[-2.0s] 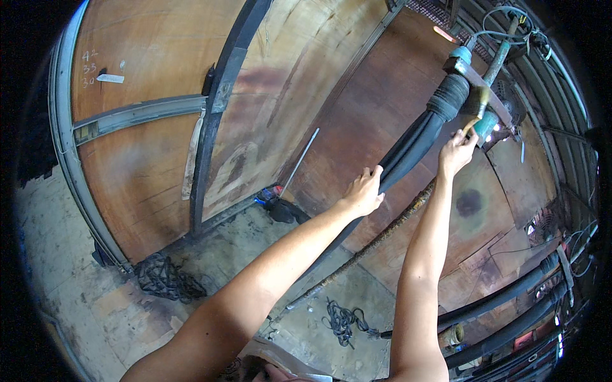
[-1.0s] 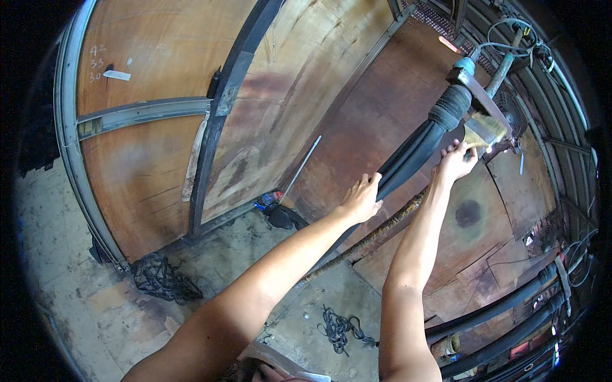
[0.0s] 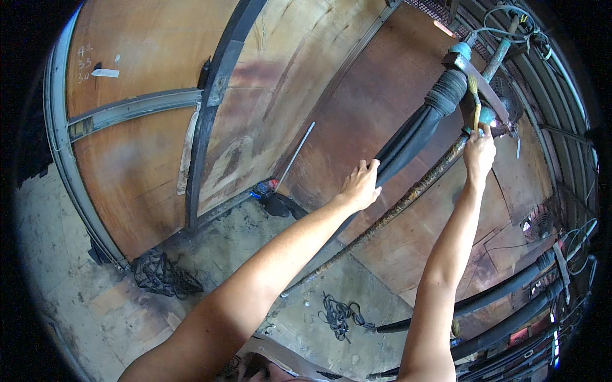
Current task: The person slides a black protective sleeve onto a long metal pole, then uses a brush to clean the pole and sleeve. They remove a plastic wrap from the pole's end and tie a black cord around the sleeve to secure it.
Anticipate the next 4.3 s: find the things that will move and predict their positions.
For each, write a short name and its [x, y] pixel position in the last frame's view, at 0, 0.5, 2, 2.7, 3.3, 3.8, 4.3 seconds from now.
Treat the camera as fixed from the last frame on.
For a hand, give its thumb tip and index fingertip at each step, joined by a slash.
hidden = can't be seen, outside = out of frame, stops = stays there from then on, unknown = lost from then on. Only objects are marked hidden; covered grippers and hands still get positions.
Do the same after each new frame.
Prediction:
wooden-handled paintbrush: [477, 101] [499, 102] [495, 130] [500, 132] [491, 114] [482, 100] [498, 120]
pole with black sleeve: [394, 159] [383, 184] [417, 183] [418, 184] [407, 188] [395, 182] [390, 189]
rusty metal pole: [392, 212] [430, 163] [376, 168] [379, 168] [378, 173] [366, 165] [363, 163]
left hand: [378, 188]/[374, 163] [386, 197]/[361, 158] [402, 209]/[394, 193] [404, 212]/[396, 177] [392, 208]/[391, 189] [379, 200]/[379, 182] [374, 202]/[375, 182]
right hand: [477, 129]/[482, 122] [504, 141]/[509, 130] [504, 159]/[505, 152] [502, 159]/[502, 150] [451, 87]/[452, 89] [492, 119]/[494, 115] [510, 148]/[510, 142]

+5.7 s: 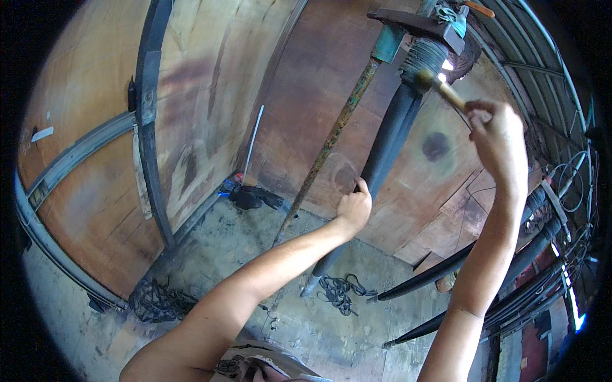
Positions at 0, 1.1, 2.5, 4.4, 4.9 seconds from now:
wooden-handled paintbrush: [445, 91] [411, 42] [414, 47] [477, 61] [394, 88]
pole with black sleeve: [375, 170] [324, 149] [349, 165] [344, 163] [337, 166]
rusty metal pole: [323, 153] [295, 147] [307, 157] stops
left hand: [360, 202]/[354, 176] [290, 167]/[277, 157] [298, 182]/[289, 176] stops
right hand: [468, 104]/[467, 100] [423, 62]/[422, 63] [401, 75]/[404, 69] [470, 87]/[474, 82] [400, 102]/[401, 101]

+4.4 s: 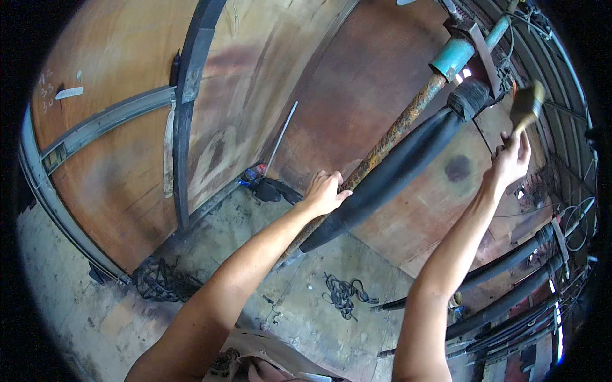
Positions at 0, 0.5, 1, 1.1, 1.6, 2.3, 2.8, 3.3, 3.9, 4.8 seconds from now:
wooden-handled paintbrush: [524, 113] [456, 123] [468, 132] [483, 157] [459, 143] [514, 95] [503, 98] [480, 81] [488, 89] [507, 124]
pole with black sleeve: [390, 178] [384, 179] [393, 174] [391, 176] [383, 180] [381, 170] [371, 170] [364, 154] [367, 159] [363, 160]
rusty metal pole: [361, 172] [361, 169] [362, 165] [355, 166] [351, 133] [409, 106] [301, 243] [388, 173] [397, 184] [397, 183]
left hand: [348, 193]/[337, 182] [346, 192]/[336, 182] [344, 188]/[333, 180] [342, 183]/[331, 176] [354, 167]/[347, 147] [369, 200]/[366, 174] [348, 194]/[344, 187] [364, 185]/[333, 149] [352, 179]/[348, 154] [347, 184]/[340, 164]
right hand: [515, 134]/[518, 129] [459, 137]/[458, 135] [479, 164]/[480, 157] [488, 173]/[490, 168] [479, 169]/[479, 158] [511, 136]/[513, 128] [502, 133]/[502, 122] [489, 116]/[488, 108] [501, 130]/[501, 121] [500, 150]/[500, 144]

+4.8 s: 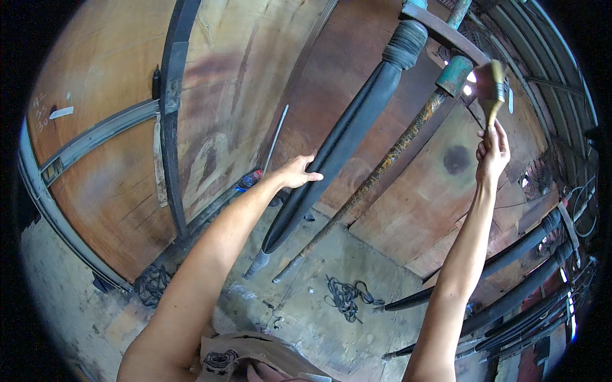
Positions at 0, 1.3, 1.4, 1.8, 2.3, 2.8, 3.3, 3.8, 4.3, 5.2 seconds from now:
wooden-handled paintbrush: [491, 95] [444, 68] [429, 77] [457, 83] [403, 232] outside outside hidden hidden hidden
pole with black sleeve: [335, 153] [309, 213] stops
rusty metal pole: [375, 174] [325, 252] stops
left hand: [321, 179]/[315, 159] [189, 335]/[184, 338] [188, 341]/[182, 344] [190, 328]/[184, 329] [188, 340]/[183, 338] [183, 342]/[178, 340] [265, 381]/[264, 375] outside outside outside
right hand: [486, 125]/[487, 120] [431, 84]/[435, 82] [431, 86]/[433, 84] [449, 96]/[451, 93] [396, 258]/[394, 252] outside outside unknown

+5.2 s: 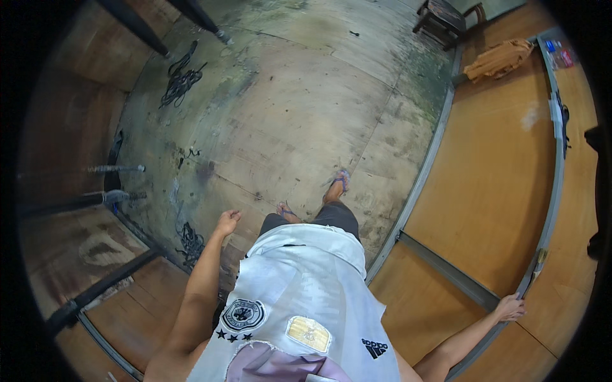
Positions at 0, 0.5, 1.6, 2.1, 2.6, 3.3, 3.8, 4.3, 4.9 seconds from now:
clear plastic scrap: [342, 168] [342, 168] [260, 203] [280, 140] [172, 162] [91, 141] [57, 132] [31, 154] hidden
left hand: [241, 214]/[238, 212] [280, 196]/[269, 197] [256, 197]/[258, 203] [263, 138]/[269, 144] [147, 178]/[158, 162] [71, 178]/[73, 166] [64, 167]/[69, 165] [92, 202]/[94, 205] [28, 198]/[32, 219]
right hand: [519, 296]/[528, 300] [516, 299]/[531, 297] [516, 298]/[525, 297] [291, 155]/[286, 126] [165, 165]/[158, 160] [65, 166]/[65, 168] [60, 128]/[59, 126] unknown

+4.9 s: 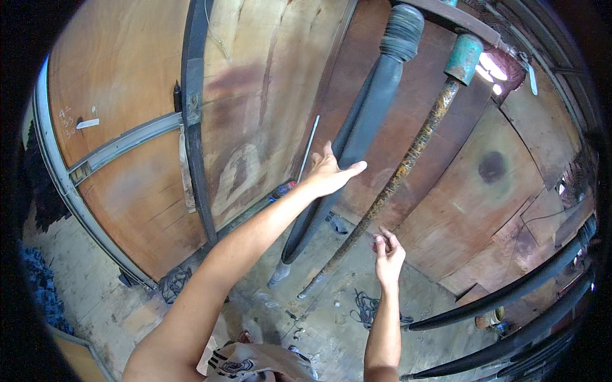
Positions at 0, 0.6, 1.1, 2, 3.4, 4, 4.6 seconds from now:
pole with black sleeve: [346, 148] [333, 144] [327, 168] [362, 222] [358, 261] [370, 291] [359, 246]
left hand: [361, 169]/[324, 143] [349, 154]/[335, 139] [353, 163]/[332, 143] [276, 273]/[278, 269] [255, 322]/[259, 323] [277, 321]/[277, 324] [269, 287]/[278, 292]
right hand: [380, 238]/[381, 230] [364, 239]/[381, 221] [328, 271]/[336, 252] [299, 284]/[307, 278] [299, 318]/[303, 300] [306, 322]/[305, 306] [292, 274]/[301, 267]

